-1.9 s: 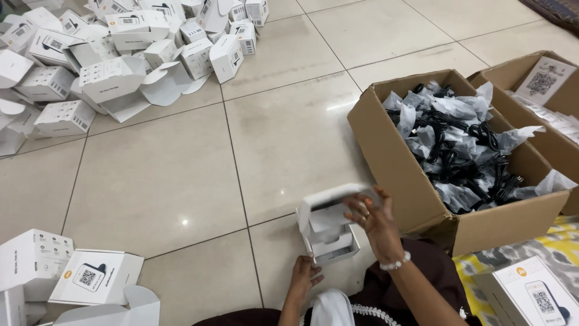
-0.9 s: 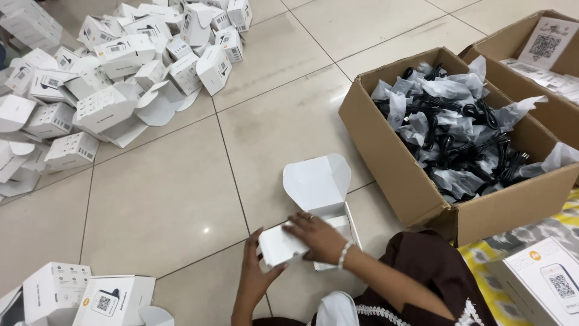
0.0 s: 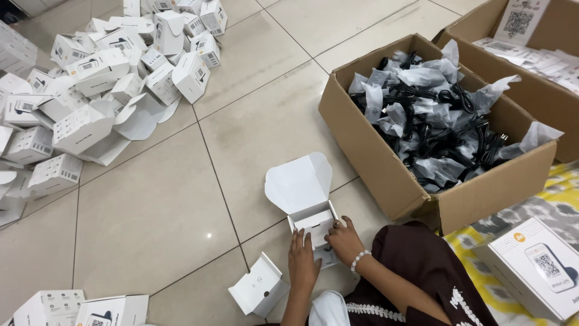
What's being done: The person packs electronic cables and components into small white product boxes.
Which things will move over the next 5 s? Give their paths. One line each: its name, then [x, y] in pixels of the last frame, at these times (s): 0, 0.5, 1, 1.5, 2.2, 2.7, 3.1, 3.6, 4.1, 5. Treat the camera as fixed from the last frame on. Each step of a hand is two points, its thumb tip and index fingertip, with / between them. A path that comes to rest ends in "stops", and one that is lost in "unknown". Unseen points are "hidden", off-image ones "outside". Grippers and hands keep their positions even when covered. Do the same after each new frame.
adapter in translucent bag: hidden hidden hidden hidden hidden hidden [369, 212] [330, 276] [321, 252] [314, 229]
left hand: [321, 262]/[309, 235] [334, 245]/[325, 220] [420, 220]/[426, 190] [311, 233]/[311, 218] [420, 200]/[417, 182] [420, 205]/[419, 191] [358, 217]/[366, 215] [330, 286]/[326, 264] [327, 263]/[319, 252] [302, 238]/[302, 241]
right hand: [334, 241]/[331, 242] [347, 220]/[342, 207] [435, 142]/[433, 135] [325, 223]/[321, 219] [436, 151]/[434, 148] [429, 169]/[423, 152] [384, 214]/[393, 184] [335, 257]/[329, 258] [332, 275]/[319, 245] [323, 239]/[314, 221]

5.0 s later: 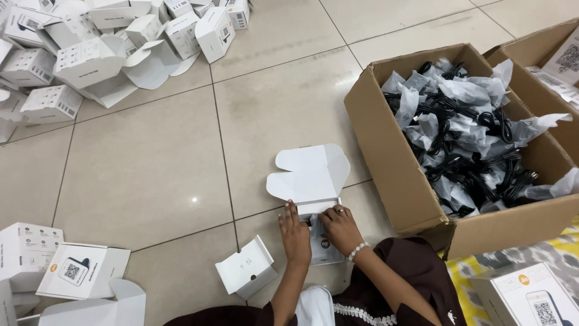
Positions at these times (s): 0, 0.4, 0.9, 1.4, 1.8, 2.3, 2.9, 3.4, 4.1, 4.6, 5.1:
white folded cardboard insert: [246, 267] [246, 267] [246, 267] [242, 263] [312, 227] [326, 229] [322, 215] [321, 227] [321, 227] hidden hidden
left hand: [302, 230]/[301, 232] [304, 231]/[304, 237] [311, 236]/[300, 215] [239, 293]/[210, 247] [299, 244]/[283, 203] [310, 251]/[300, 208] [306, 236]/[307, 206] [307, 236]/[272, 215] [300, 218]/[297, 213] [321, 241]/[304, 215] [314, 271]/[313, 233]
right hand: [323, 235]/[318, 216] [323, 234]/[321, 218] [324, 235]/[319, 217] [270, 267]/[246, 224] [340, 244]/[333, 193] [348, 248]/[346, 203] [332, 234]/[345, 189] [331, 228]/[356, 184] [341, 214]/[342, 209] [342, 235]/[352, 211] [351, 269]/[337, 223]

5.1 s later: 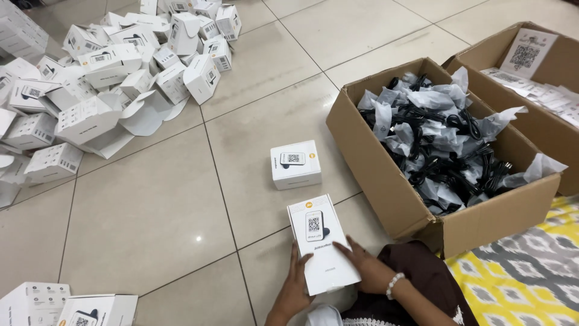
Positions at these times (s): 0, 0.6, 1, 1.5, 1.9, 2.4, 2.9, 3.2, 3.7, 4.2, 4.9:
white product box: [320, 243] [313, 254] [310, 242] [311, 245] [319, 232] [530, 284] [527, 286] [514, 274] stops
white product box: [295, 164] [295, 164] [295, 164] [295, 164] [295, 164] [295, 164] [295, 164] [295, 164] [297, 177] [292, 235] [302, 243]
left hand: [319, 290]/[312, 251] [286, 256]/[286, 243] [292, 259]/[283, 231] [296, 253]/[283, 241] [292, 245]/[290, 230] [523, 301]/[481, 288] [524, 308]/[500, 294] [376, 199]/[387, 198] [289, 192]/[271, 168] [269, 253]/[267, 246] [282, 244]/[264, 238]
right hand: [354, 282]/[333, 238] [335, 241]/[332, 224] [333, 248]/[328, 222] [326, 254]/[335, 222] [342, 230]/[346, 200] [539, 278]/[537, 258] [535, 276]/[537, 260] [462, 232]/[465, 226] [329, 208]/[329, 198] [317, 226]/[322, 225] [332, 259]/[336, 253]

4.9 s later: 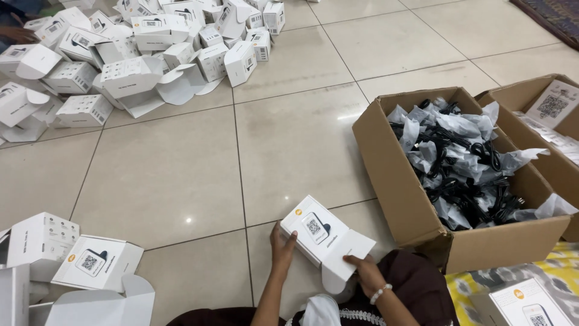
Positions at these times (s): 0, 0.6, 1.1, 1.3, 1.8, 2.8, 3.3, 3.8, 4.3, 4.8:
white product box: [318, 235] [320, 231] [326, 233] [332, 232] [336, 234] [334, 239] [335, 244] [338, 236] [332, 235] [329, 231]
white folded cardboard insert: hidden hidden [324, 245] [328, 242] [266, 244] [274, 253] [274, 253] [274, 253] [274, 253] [258, 260]
left hand: [299, 232]/[280, 224] [300, 243]/[294, 232] [303, 241]/[301, 230] [308, 240]/[302, 229] [228, 259]/[226, 251] [316, 254]/[324, 236] [321, 263]/[327, 243] [332, 256]/[331, 250] [326, 242]/[329, 237] [283, 245]/[275, 233]
right hand: [344, 256]/[347, 252] [332, 208]/[314, 206] [329, 262]/[318, 232] [335, 260]/[328, 230] [272, 268]/[270, 236] [340, 257]/[333, 238] [339, 265]/[331, 243] [342, 262]/[341, 249] [340, 244]/[337, 239] [336, 240]/[333, 233]

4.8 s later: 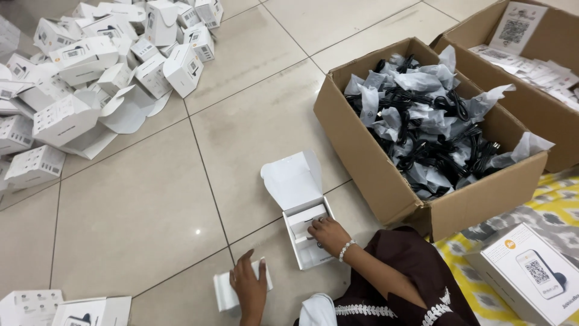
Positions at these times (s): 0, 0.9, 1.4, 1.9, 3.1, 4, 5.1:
white folded cardboard insert: [241, 285] [233, 287] stops
coiled black cable: hidden hidden [358, 180] [305, 242] [297, 236] stops
left hand: [265, 260]/[254, 250] [323, 241]/[318, 241] [316, 248]/[316, 241] [309, 252]/[301, 256] [320, 261]/[309, 268] [314, 246]/[310, 249] [371, 226]/[361, 207]
right hand: [320, 238]/[315, 231] [409, 163]/[401, 158] [363, 186]/[370, 173] [313, 236]/[313, 234] [310, 225]/[309, 222] [381, 174]/[381, 166] [408, 164]/[412, 151]

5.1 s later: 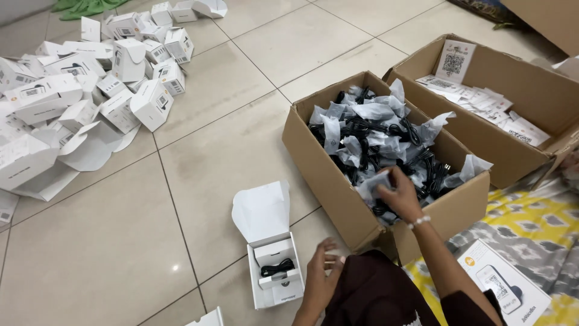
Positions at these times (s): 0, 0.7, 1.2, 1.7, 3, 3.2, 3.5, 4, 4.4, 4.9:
white folded cardboard insert: [207, 320] [207, 320] [207, 320] [207, 320] [207, 320] [207, 320] [207, 320] [207, 320] [207, 320] outside
adapter in translucent bag: [374, 187] [289, 276] [284, 275] [290, 296] [270, 265] stops
left hand: [343, 259]/[333, 239] [280, 271]/[284, 263] [267, 270]/[279, 264] [301, 312]/[287, 273] [259, 273]/[261, 273] [260, 275]/[262, 273] [263, 276]/[262, 273] [259, 276]/[262, 275] [260, 274]/[263, 273] outside/[191, 282]
right hand: [375, 192]/[377, 179] [311, 287]/[305, 275] [310, 275]/[302, 264] [303, 274]/[298, 276] [282, 275]/[274, 257] [281, 271]/[271, 255] [284, 273]/[272, 258] [281, 274]/[273, 257] [279, 267]/[272, 253] [280, 281]/[268, 249]

